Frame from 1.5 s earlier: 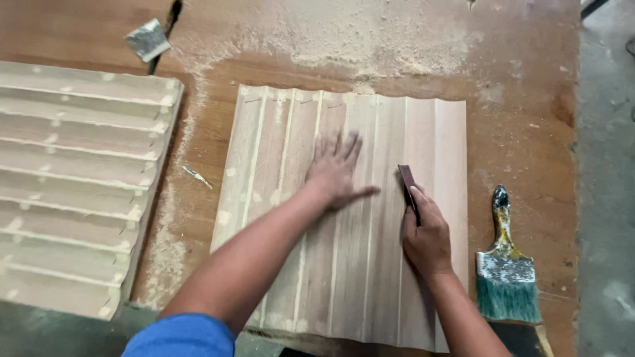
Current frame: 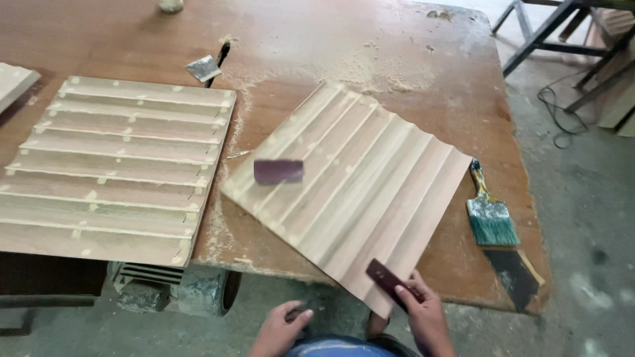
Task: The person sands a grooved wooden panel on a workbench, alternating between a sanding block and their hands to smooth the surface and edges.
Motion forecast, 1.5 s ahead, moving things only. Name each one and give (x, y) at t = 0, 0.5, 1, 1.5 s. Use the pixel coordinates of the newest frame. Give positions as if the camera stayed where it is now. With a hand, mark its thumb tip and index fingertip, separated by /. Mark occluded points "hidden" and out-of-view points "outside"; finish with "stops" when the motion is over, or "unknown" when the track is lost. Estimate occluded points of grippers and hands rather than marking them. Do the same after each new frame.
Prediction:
grooved wooden panel: (347, 193) (349, 190) (345, 181) (354, 171)
dark maroon sanding block: (390, 283) (434, 283) (486, 267) (491, 240)
left hand: (310, 313)/(307, 305) (313, 300)/(316, 301) (263, 285)/(264, 290) (251, 230)/(243, 229)
right hand: (398, 289)/(395, 285) (443, 287)/(439, 287) (502, 268)/(499, 269) (505, 239)/(503, 238)

